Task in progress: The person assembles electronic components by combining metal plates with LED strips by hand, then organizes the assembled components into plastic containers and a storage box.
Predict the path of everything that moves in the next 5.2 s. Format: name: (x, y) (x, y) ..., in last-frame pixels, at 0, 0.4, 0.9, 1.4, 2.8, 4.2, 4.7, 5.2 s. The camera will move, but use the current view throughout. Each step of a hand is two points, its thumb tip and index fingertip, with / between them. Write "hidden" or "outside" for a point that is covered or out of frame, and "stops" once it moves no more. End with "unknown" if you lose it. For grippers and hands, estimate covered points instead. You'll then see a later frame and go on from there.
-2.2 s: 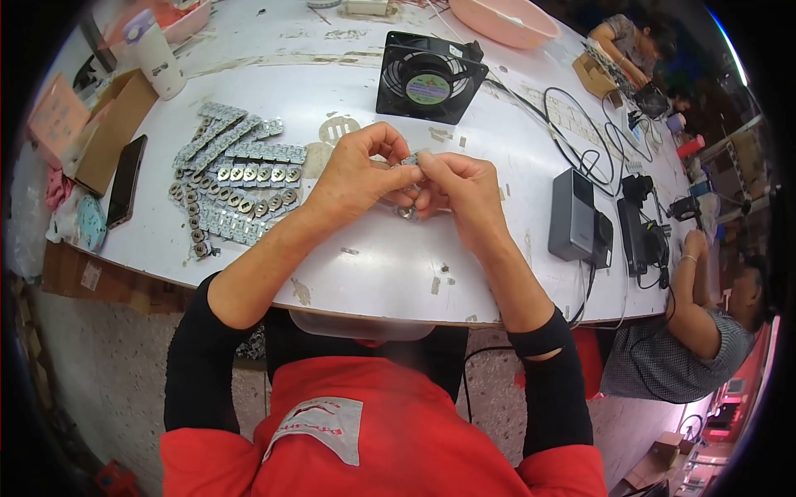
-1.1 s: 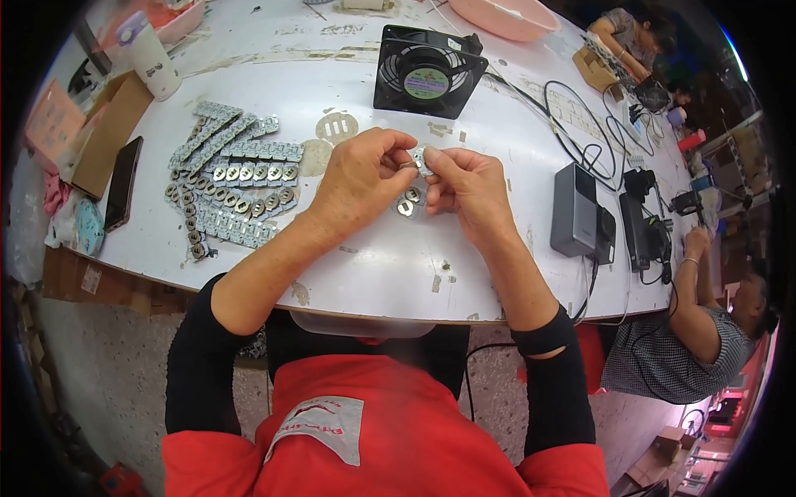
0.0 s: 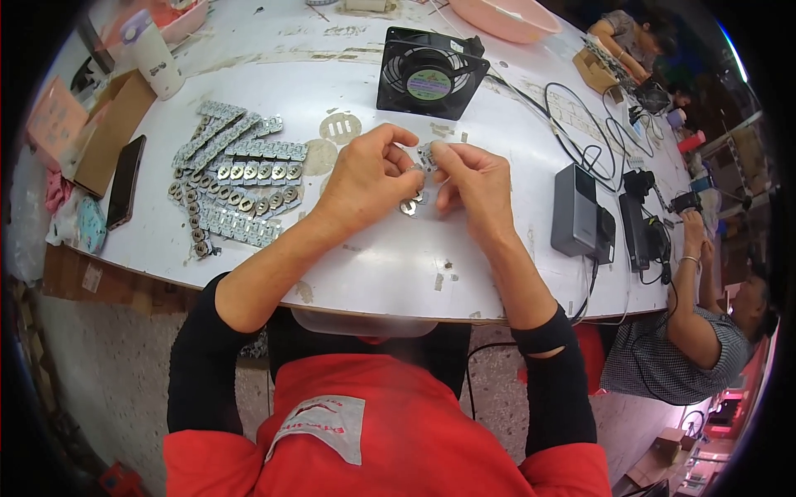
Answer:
long silver LED circuit strip: (225, 139) (225, 139) (225, 139) (225, 139) (233, 112) (426, 163) stops
left hand: (415, 174)/(412, 155) (421, 164)/(415, 153) (420, 166)/(415, 156) (417, 174)/(422, 154) (259, 111)/(254, 108) (421, 169)/(421, 183) (414, 172)/(414, 152) (414, 165)/(417, 148)
right hand: (435, 147)/(433, 160) (446, 146)/(437, 158) (430, 158)/(423, 178) (437, 153)/(428, 173) (437, 154)/(435, 167) (440, 144)/(437, 166) (431, 148)/(428, 168) (440, 149)/(439, 168)

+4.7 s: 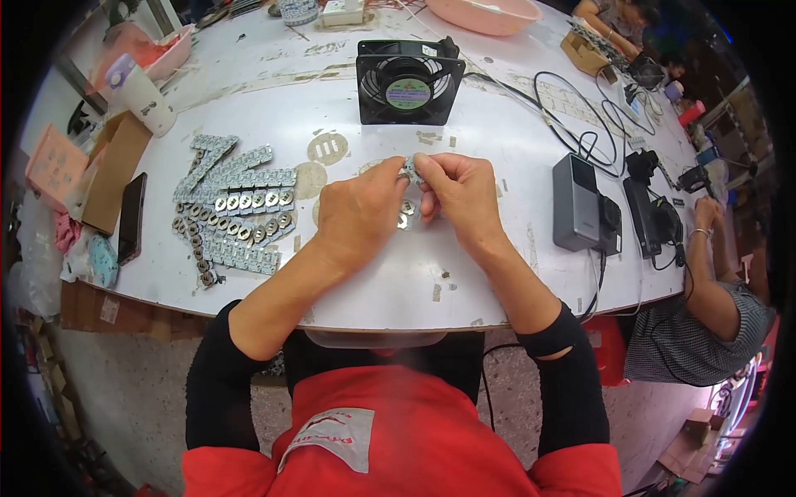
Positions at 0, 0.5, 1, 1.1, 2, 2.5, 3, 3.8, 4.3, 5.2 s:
long silver LED circuit strip: (405, 171) (406, 172) (398, 172) (395, 175) (395, 177) (399, 173) (397, 173) (392, 186) (397, 176) (398, 175)
left hand: (402, 184)/(400, 164) (400, 177)/(403, 159) (398, 181)/(394, 162) (397, 179)/(393, 159) (405, 192)/(402, 192) (398, 184)/(393, 167) (395, 183)/(387, 163) (401, 185)/(394, 177) (397, 184)/(395, 166) (396, 186)/(398, 162)
right hand: (415, 159)/(416, 178) (425, 157)/(427, 177) (420, 154)/(419, 172) (435, 146)/(432, 159) (420, 156)/(419, 175) (416, 158)/(417, 178) (417, 153)/(418, 169) (413, 167)/(411, 185) (420, 155)/(422, 179) (418, 156)/(421, 179)

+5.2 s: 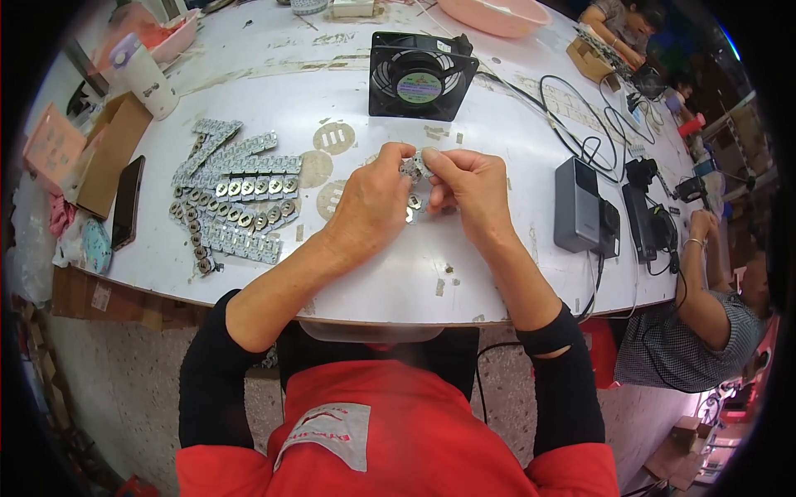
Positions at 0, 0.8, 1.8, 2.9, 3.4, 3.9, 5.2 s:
long silver LED circuit strip: (410, 166) (395, 172) (406, 167) (407, 163) (411, 168) (411, 170) (413, 178)
left hand: (403, 178)/(407, 155) (401, 181)/(397, 168) (401, 174)/(401, 152) (410, 168)/(405, 152) (413, 169)/(412, 155) (412, 170)/(412, 157) (403, 178)/(403, 159)
right hand: (427, 150)/(429, 173) (407, 161)/(403, 180) (423, 150)/(417, 168) (428, 149)/(420, 164) (432, 155)/(421, 172) (433, 154)/(424, 174) (419, 161)/(418, 181)

